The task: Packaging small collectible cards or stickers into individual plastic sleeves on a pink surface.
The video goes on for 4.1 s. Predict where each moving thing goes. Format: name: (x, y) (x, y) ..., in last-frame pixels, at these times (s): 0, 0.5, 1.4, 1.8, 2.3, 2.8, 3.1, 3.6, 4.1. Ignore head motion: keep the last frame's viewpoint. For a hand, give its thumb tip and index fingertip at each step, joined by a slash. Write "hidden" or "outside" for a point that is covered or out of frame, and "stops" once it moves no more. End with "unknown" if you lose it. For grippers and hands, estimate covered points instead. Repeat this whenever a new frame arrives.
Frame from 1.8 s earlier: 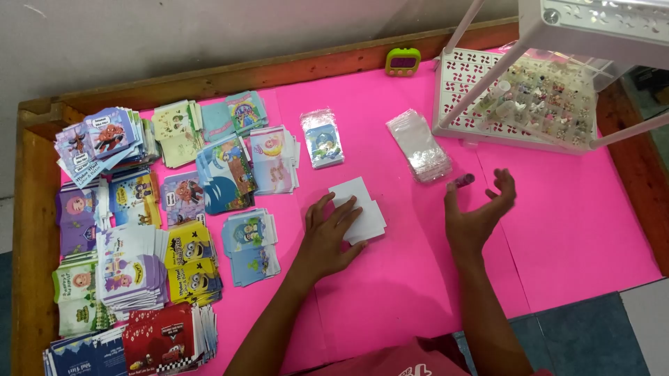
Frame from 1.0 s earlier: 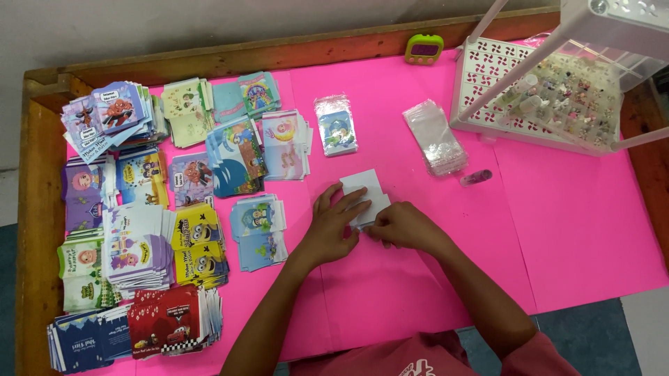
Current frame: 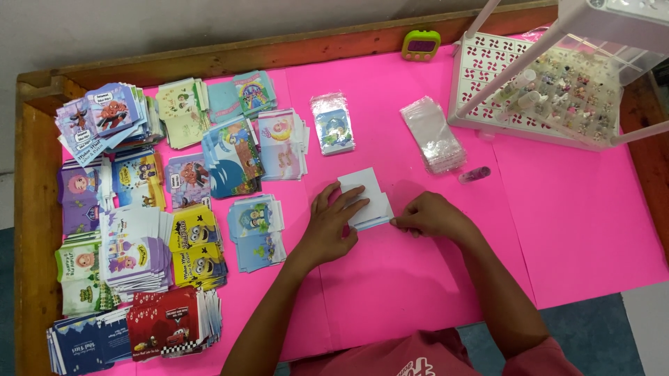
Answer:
blue cartoon paper envelope: (365, 198) (363, 197) (364, 199) (361, 197) (362, 200) (364, 202) (363, 215) stops
left hand: (351, 233)/(368, 202) (351, 232)/(368, 201) (350, 230)/(366, 201) (353, 225)/(367, 201) (352, 227)/(371, 205) (373, 228)/(373, 208) (371, 223)/(370, 208) (372, 215)/(373, 198) (365, 212)/(367, 202)
right hand: (396, 225)/(407, 232) (371, 232)/(380, 239) (400, 223)/(411, 230) (365, 234)/(375, 240) (381, 228)/(393, 234) (397, 207)/(408, 211) (386, 210)/(385, 183) (385, 208)/(382, 196) (391, 204)/(392, 200)

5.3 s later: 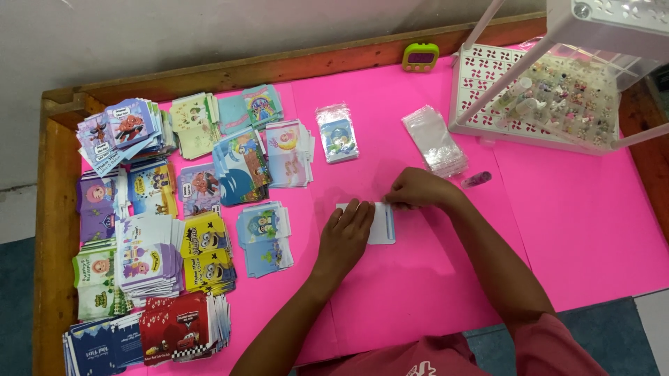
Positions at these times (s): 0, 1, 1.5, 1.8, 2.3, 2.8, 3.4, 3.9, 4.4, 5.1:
blue cartoon paper envelope: (368, 223) (369, 222) (369, 222) (363, 182) (376, 172) (373, 175) (372, 179) (373, 175) (367, 186) (373, 186)
left hand: (365, 217)/(372, 207) (364, 218)/(373, 209) (370, 216)/(374, 209) (384, 231)/(386, 232) (366, 207)/(363, 208) (362, 204)/(359, 209) (366, 206)/(362, 214) (364, 206)/(357, 212) (366, 208)/(361, 212) (364, 204)/(362, 209)
right hand: (387, 201)/(396, 208) (390, 208)/(391, 201) (388, 207)/(394, 202) (396, 193)/(390, 185) (365, 204)/(369, 204) (391, 187)/(395, 187) (377, 199)/(382, 204) (391, 181)/(384, 175) (388, 193)/(384, 185) (391, 187)/(388, 179)

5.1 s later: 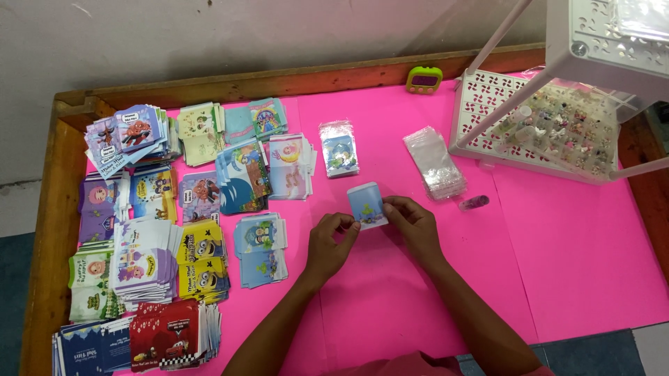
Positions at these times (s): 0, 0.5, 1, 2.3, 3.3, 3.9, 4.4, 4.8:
blue cartoon paper envelope: (367, 206) (374, 217) (368, 244) (358, 238) (364, 236) (365, 255) (354, 239) (356, 228)
left hand: (357, 223)/(355, 228) (363, 232)/(361, 237) (364, 226)/(357, 220) (346, 218)/(348, 222) (352, 222)/(355, 215) (361, 229)/(360, 233) (337, 214)/(337, 220) (332, 209)/(337, 216)
right hand: (384, 207)/(382, 199) (378, 209)/(377, 210) (367, 231)/(365, 228) (374, 231)/(375, 235) (371, 224)/(365, 226) (365, 234)/(366, 243) (373, 232)/(377, 241) (361, 234)/(364, 228)

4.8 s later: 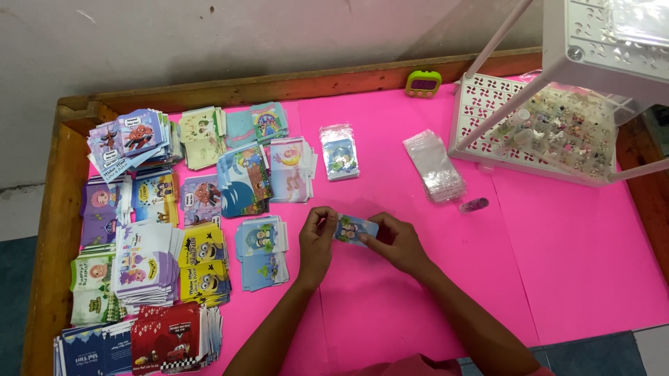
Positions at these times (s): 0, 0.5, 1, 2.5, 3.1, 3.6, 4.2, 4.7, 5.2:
blue cartoon paper envelope: (356, 230) (366, 213) (371, 213) (363, 241) (365, 222) (379, 226) (374, 225) (370, 224) (385, 216)
clear plastic sleeve: hidden hidden hidden hidden hidden (431, 158) (351, 214) (339, 215) (337, 210)
left hand: (333, 211)/(338, 217) (353, 221)/(351, 217) (358, 228)/(354, 218) (350, 222)/(350, 224) (344, 222)/(341, 209) (367, 235)/(366, 226) (354, 227)/(348, 211) (329, 210)/(326, 195) (331, 211)/(324, 195)
right hand: (362, 236)/(365, 229) (364, 231)/(370, 211) (368, 230)/(376, 211) (369, 232)/(366, 233) (387, 211)/(385, 209) (407, 191)/(433, 178) (355, 241)/(353, 217) (358, 233)/(376, 205) (381, 216)/(388, 202)

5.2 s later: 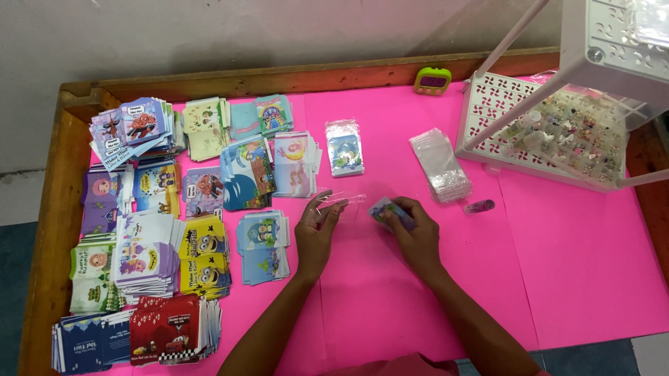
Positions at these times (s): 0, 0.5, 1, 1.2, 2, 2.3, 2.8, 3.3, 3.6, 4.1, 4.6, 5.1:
blue cartoon paper envelope: (391, 215) (377, 222) (374, 228) (370, 222) (355, 212) (354, 213) (349, 210) (365, 212) (366, 210) (365, 207) (363, 211) (359, 214)
clear plastic sleeve: (343, 207) (349, 209) (358, 216) (358, 213) (358, 213) (357, 215) (355, 213) (369, 214) (370, 212) (370, 212) (370, 214) (366, 217)
left hand: (336, 208)/(330, 191) (344, 213)/(338, 194) (357, 221)/(349, 195) (351, 216)/(343, 194) (350, 213)/(337, 193) (359, 215)/(342, 194) (358, 221)/(346, 209) (350, 213)/(347, 209) (353, 213)/(347, 212) (348, 213)/(346, 211) stops
right hand: (386, 215)/(394, 201) (379, 222)/(379, 210) (372, 228)/(375, 212) (372, 224)/(375, 206) (377, 225)/(371, 213) (373, 227)/(373, 216) (373, 230)/(374, 213) (379, 229)/(378, 214) (376, 226)/(380, 216) (377, 225)/(380, 216) (376, 226)/(383, 219) (381, 220)/(383, 216)

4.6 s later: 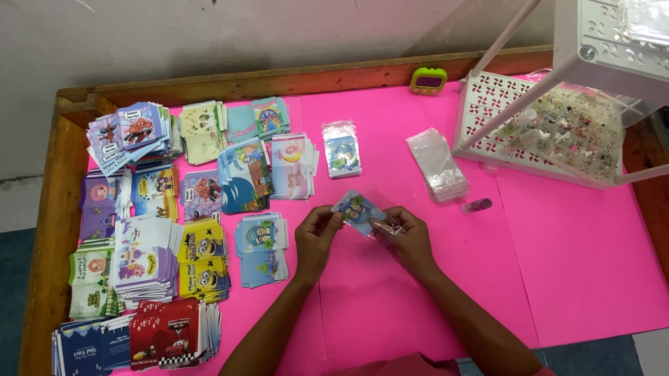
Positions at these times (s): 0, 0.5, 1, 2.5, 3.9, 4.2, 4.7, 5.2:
blue cartoon paper envelope: (359, 212) (354, 216) (365, 213) (369, 221) (368, 228) (362, 213) (361, 191) (341, 153)
clear plastic sleeve: (366, 215) (362, 218) (371, 205) (370, 213) (371, 220) (362, 203) (360, 184) (339, 148)
left hand: (339, 214)/(341, 211) (340, 214)/(340, 208) (363, 226)/(355, 216) (356, 224)/(356, 219) (354, 223)/(355, 222) (347, 218)/(347, 213) (352, 221)/(343, 202) (353, 224)/(349, 209)
right hand: (373, 227)/(379, 220) (377, 221)/(379, 217) (377, 218)/(376, 221) (380, 214)/(378, 217) (379, 216)/(384, 203) (375, 222)/(376, 218) (370, 209)/(377, 196) (351, 170)/(359, 156)

